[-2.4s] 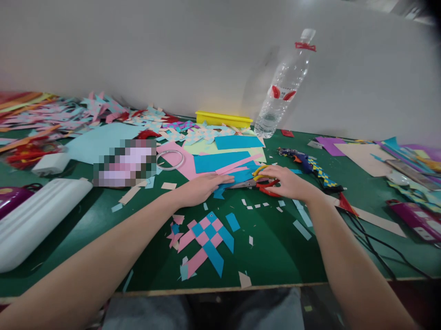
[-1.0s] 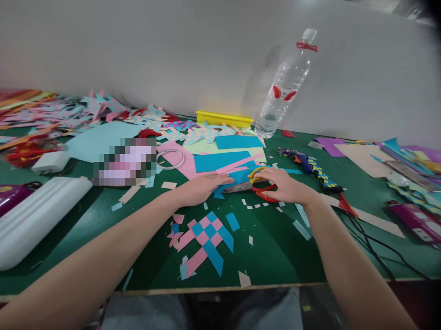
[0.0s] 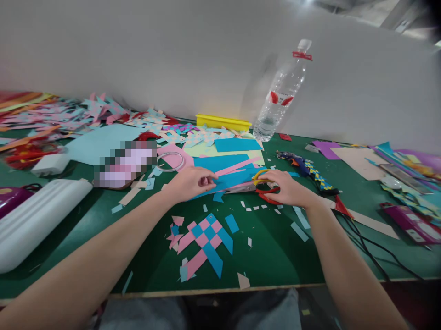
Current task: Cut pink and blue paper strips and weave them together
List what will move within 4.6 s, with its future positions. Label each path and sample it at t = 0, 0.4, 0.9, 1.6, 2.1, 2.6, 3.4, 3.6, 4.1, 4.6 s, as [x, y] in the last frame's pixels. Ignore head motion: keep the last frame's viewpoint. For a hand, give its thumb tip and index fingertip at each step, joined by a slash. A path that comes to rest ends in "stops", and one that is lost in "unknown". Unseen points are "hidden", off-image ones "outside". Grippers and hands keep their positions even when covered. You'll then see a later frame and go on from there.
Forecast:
left hand: [216, 186]/[218, 180] [217, 191]/[220, 181] [214, 183]/[218, 174] [216, 185]/[219, 176] [216, 184]/[221, 176] [221, 184]/[224, 178] [217, 188]/[231, 183] stops

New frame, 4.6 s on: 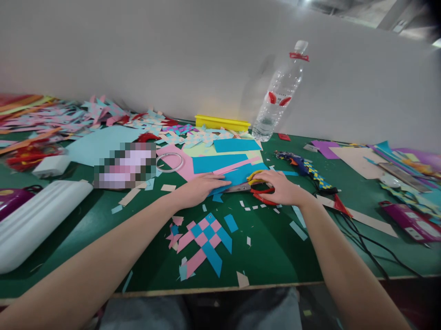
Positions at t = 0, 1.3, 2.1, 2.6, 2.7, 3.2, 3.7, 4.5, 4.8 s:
scissors with red and yellow handles: [249, 187] [248, 187] [244, 188] [243, 189] [243, 189] [240, 189] [238, 189] stops
right hand: [259, 194]/[251, 182] [257, 193]/[248, 182] [255, 194]/[245, 183] [252, 195]/[243, 184] [252, 195]/[243, 185] [248, 197]/[240, 186] [246, 196]/[238, 187] stops

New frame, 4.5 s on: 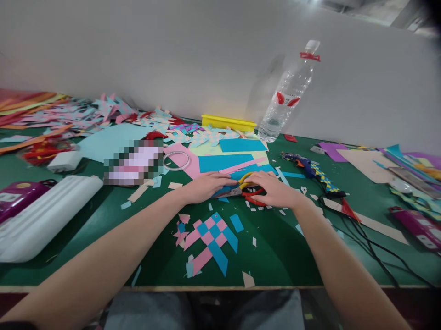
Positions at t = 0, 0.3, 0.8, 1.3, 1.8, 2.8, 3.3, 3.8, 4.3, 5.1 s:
scissors with red and yellow handles: [242, 191] [241, 190] [240, 191] [239, 191] [237, 195] [264, 163] [268, 163] [271, 162] [265, 167] [253, 187]
long blue paper strip: [238, 178] [238, 178] [232, 185] [231, 186] [228, 187] [232, 181] stops
left hand: [227, 185]/[238, 183] [226, 187]/[238, 184] [225, 186]/[236, 170] [225, 185]/[236, 175] [225, 186]/[235, 179] [220, 187]/[214, 185] [218, 195]/[213, 185] [218, 192]/[207, 188] [219, 181]/[211, 186] [220, 184]/[215, 185]
right hand: [252, 196]/[243, 187] [252, 196]/[242, 188] [248, 198]/[241, 188] [250, 197]/[240, 188] [249, 198]/[239, 190] [266, 175]/[270, 161] [266, 175]/[275, 159] [268, 175]/[280, 159] [266, 180]/[273, 161] [261, 200]/[255, 183]

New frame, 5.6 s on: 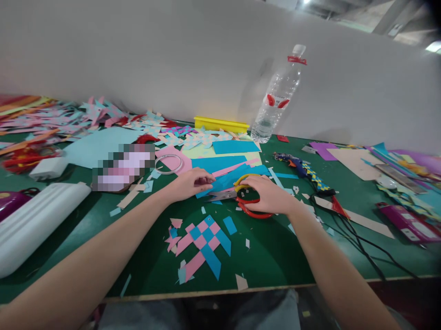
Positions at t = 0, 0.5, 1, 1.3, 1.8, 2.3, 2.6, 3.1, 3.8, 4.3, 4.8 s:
scissors with red and yellow handles: [237, 192] [231, 195] [229, 194] [231, 195] [253, 172] [269, 165] [269, 167] [266, 169] stops
long blue paper strip: [226, 182] [223, 183] [220, 184] [221, 184] [222, 184] [228, 180] [230, 180] [231, 182] [231, 194] [227, 196] [224, 200]
left hand: [213, 188]/[216, 182] [213, 187]/[217, 182] [213, 189]/[217, 183] [213, 188]/[217, 183] [207, 172]/[210, 174] [214, 197]/[216, 179] [213, 193]/[215, 185] [203, 192]/[213, 184] [194, 190]/[200, 189] [198, 195]/[200, 193] [203, 195]/[209, 190]
right hand: [245, 204]/[238, 189] [240, 205]/[232, 189] [240, 203]/[231, 189] [241, 203]/[232, 190] [258, 182]/[256, 166] [268, 173]/[276, 166] [269, 175]/[275, 168] [267, 175]/[273, 168] [267, 176]/[272, 169] [268, 176]/[272, 170] [269, 175]/[275, 175]

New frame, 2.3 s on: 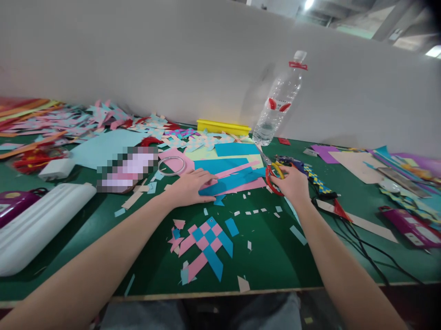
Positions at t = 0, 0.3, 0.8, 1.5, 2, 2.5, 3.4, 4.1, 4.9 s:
scissors with red and yellow handles: [271, 168] [271, 170] [270, 172] [269, 173] [269, 172] [271, 175] [287, 185] stops
long blue paper strip: [230, 182] [232, 182] [233, 184] [233, 196] [229, 199] [226, 202] stops
square pink paper sheet: hidden hidden hidden hidden hidden hidden [232, 188] [229, 182] [238, 148]
left hand: [216, 198]/[218, 182] [215, 195]/[217, 187] [206, 193]/[215, 186] [197, 192]/[203, 191] [200, 197]/[203, 194] [205, 197]/[211, 192] [208, 196]/[212, 182] [208, 186]/[209, 185] [202, 180]/[208, 167]
right hand: [270, 176]/[277, 169] [270, 178]/[276, 171] [269, 178]/[274, 171] [268, 179]/[273, 172] [269, 179]/[274, 172] [271, 177]/[277, 178] [253, 189]/[248, 186] [250, 190]/[245, 183] [271, 160]/[270, 159]

